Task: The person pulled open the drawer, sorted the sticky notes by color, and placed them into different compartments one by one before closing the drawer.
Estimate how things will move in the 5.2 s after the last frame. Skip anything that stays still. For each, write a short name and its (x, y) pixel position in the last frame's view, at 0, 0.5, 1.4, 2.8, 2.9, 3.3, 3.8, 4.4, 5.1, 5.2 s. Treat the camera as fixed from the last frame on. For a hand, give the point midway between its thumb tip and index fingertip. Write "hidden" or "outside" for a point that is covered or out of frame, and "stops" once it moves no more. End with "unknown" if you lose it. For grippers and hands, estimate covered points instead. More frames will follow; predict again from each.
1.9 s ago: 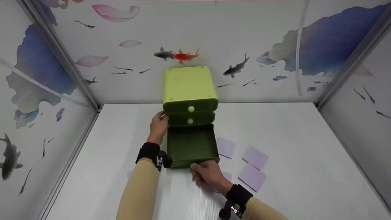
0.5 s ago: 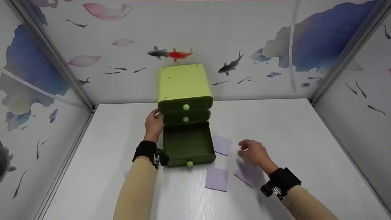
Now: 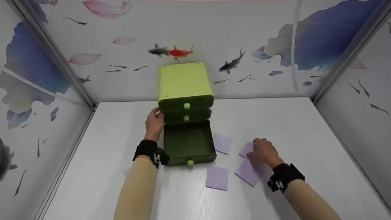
purple sticky note pad: (250, 152) (250, 151) (250, 151) (252, 148) (252, 147) (248, 142) (238, 135) (217, 132) (199, 141) (199, 143)
right hand: (253, 148) (253, 151) (253, 150) (256, 139) (256, 138) (252, 131) (241, 125) (219, 123) (199, 133) (198, 136)

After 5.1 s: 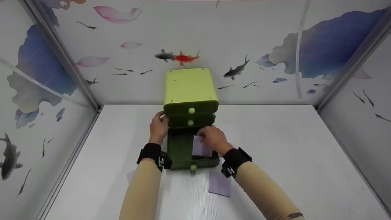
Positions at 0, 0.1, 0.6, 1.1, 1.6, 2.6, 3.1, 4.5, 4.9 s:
purple sticky note pad: (202, 146) (202, 148) (200, 153) stops
right hand: (203, 138) (202, 140) (201, 146) (202, 148) (201, 147) (203, 146) (213, 140) (227, 151) (228, 149)

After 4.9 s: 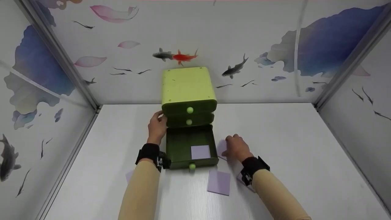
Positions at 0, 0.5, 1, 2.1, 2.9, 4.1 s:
purple sticky note pad: (224, 150) (224, 150) (225, 150) (230, 148) (230, 138) (193, 143)
right hand: (227, 148) (228, 149) (230, 149) (234, 138) (232, 128) (193, 135)

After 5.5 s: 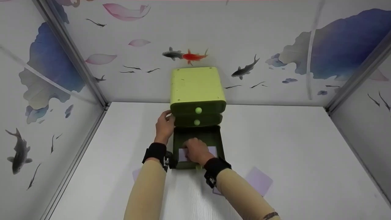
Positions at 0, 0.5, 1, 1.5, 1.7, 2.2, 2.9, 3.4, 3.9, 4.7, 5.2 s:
right hand: (188, 151) (190, 152) (194, 150) (202, 147) (206, 147) (215, 142) (238, 146) (252, 158) (258, 174) (260, 179) (258, 178)

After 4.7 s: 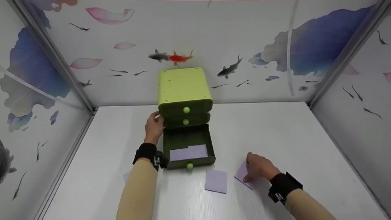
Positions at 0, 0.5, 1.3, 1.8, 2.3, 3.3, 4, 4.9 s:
purple sticky note pad: (247, 175) (246, 175) (246, 171) (244, 164) (240, 159) (227, 144) (208, 139) (198, 150)
right hand: (248, 173) (247, 172) (245, 162) (244, 155) (240, 149) (227, 134) (208, 130) (197, 145)

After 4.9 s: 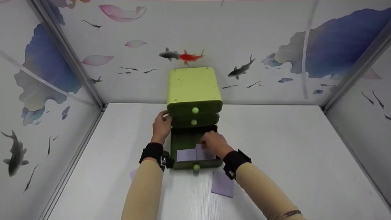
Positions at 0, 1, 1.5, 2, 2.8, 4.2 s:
right hand: (204, 146) (203, 149) (205, 149) (210, 147) (224, 145) (226, 179)

